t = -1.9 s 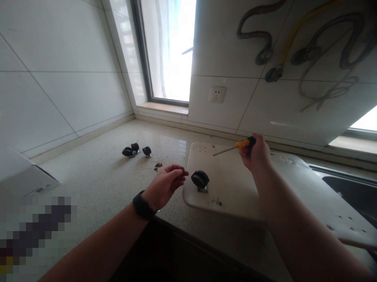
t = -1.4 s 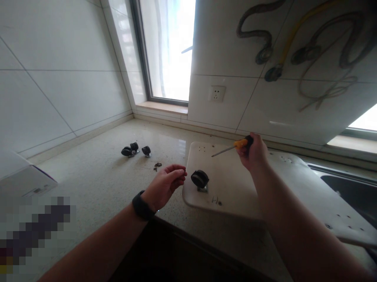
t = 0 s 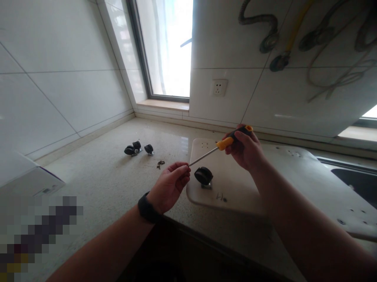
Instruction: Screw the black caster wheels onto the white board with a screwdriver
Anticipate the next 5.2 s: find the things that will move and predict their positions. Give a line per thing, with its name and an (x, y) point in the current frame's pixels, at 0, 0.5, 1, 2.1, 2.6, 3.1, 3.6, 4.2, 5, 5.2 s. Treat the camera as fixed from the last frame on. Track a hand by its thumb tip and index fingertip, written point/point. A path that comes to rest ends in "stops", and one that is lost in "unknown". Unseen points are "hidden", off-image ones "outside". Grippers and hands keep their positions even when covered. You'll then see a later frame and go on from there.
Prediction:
yellow and black screwdriver: (221, 145) (222, 143) (253, 143) (234, 151) (228, 154) (221, 155) (223, 156) (224, 154) (226, 158) (227, 159)
small dark screw: (188, 166) (185, 165) (224, 176) (212, 179) (211, 183) hidden hidden hidden hidden hidden
left hand: (189, 167)/(186, 166) (188, 167)/(185, 164) (194, 193)/(190, 174) (196, 195)/(193, 175) (198, 198)/(192, 172) (203, 206)/(192, 171) (203, 206)/(192, 173) (203, 205)/(192, 174) (197, 200)/(191, 178) (197, 200)/(193, 175)
right hand: (234, 133)/(238, 131) (237, 131)/(240, 129) (272, 117)/(263, 117) (244, 133)/(242, 123) (230, 142)/(241, 115) (213, 143)/(225, 116) (218, 143)/(211, 117) (220, 137)/(211, 119) (237, 139)/(217, 112) (231, 144)/(219, 122)

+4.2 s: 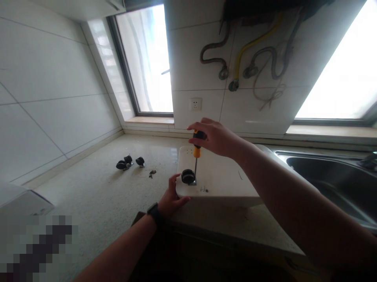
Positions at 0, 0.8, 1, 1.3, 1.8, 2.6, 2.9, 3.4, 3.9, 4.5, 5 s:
left hand: (190, 197)/(179, 175) (185, 195)/(179, 177) (186, 195)/(180, 175) (186, 196)/(179, 174) (186, 196)/(179, 175) (188, 194)/(177, 172) (187, 194)/(187, 182) stops
right hand: (192, 141)/(186, 129) (202, 140)/(187, 125) (198, 143)/(190, 131) (203, 144)/(191, 128) (203, 143)/(191, 128) (200, 140)/(187, 123) (193, 142)/(193, 135) (194, 142)/(190, 132) (196, 139)/(189, 134) (198, 144)/(193, 138) (196, 142)/(189, 137)

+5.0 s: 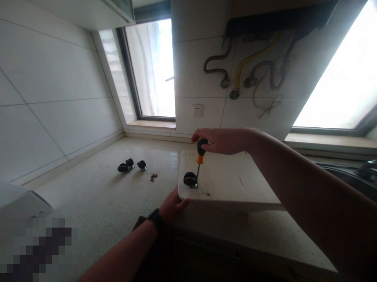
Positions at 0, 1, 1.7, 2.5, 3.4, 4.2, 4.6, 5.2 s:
right hand: (202, 147)/(194, 142) (200, 149)/(197, 143) (196, 147)/(198, 141) (193, 147)/(205, 143) (195, 147)/(199, 141) (193, 154)/(199, 144) (193, 146)/(200, 143) (202, 141)/(212, 140)

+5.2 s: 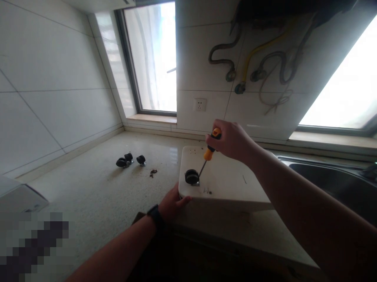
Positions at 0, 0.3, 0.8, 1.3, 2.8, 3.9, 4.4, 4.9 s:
yellow and black screwdriver: (208, 155) (209, 156) (209, 157) (205, 157) (205, 155) (204, 155) (216, 145) (221, 159)
left hand: (191, 196)/(191, 184) (191, 196)/(191, 184) (191, 195)/(191, 183) (192, 196)/(191, 184) (192, 197)/(191, 186) (191, 196)/(191, 186) (192, 197)/(191, 187) (176, 190)/(176, 184)
right hand: (206, 137)/(217, 136) (208, 137)/(218, 137) (208, 138)/(218, 138) (201, 142)/(208, 139) (200, 140)/(203, 126) (201, 146)/(204, 131) (223, 134)/(234, 127) (234, 154)/(229, 154)

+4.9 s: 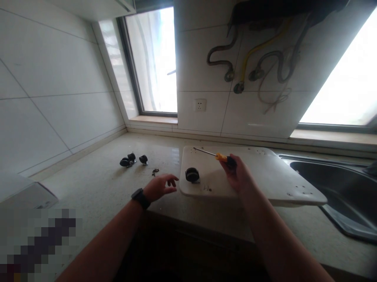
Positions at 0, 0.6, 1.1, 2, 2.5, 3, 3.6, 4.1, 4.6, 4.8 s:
yellow and black screwdriver: (220, 157) (217, 162) (216, 163) (216, 164) (216, 164) (216, 165) (215, 166) stops
small dark screw: hidden hidden hidden hidden hidden (154, 171) (173, 170) (182, 174) stops
left hand: (176, 188)/(177, 182) (152, 175)/(153, 174) (149, 173)/(150, 172) (146, 174)/(148, 175) (148, 174)/(148, 176) (156, 171)/(157, 171) (173, 170)/(172, 171) (181, 176)/(179, 173) stops

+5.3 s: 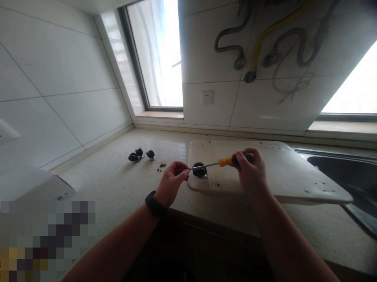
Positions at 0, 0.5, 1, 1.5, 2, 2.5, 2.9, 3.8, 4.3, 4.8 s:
yellow and black screwdriver: (223, 162) (222, 162) (231, 159) (231, 154) (223, 150) (218, 150) (218, 154) (205, 148) (206, 149) (212, 149)
small dark screw: (189, 169) (186, 169) (197, 168) (208, 176) (202, 172) (200, 171) (198, 171) (196, 170) (197, 170) (199, 172)
left hand: (190, 171)/(187, 169) (188, 170)/(185, 167) (185, 174)/(184, 173) (188, 176)/(191, 188) stops
right hand: (236, 151)/(243, 153) (236, 152)/(244, 153) (247, 146)/(254, 148) (237, 139)/(255, 129) (225, 138)/(240, 126) (219, 141)/(232, 125) (220, 148)/(227, 136) (213, 136)/(202, 118) (215, 135)/(203, 119) (224, 134)/(212, 118)

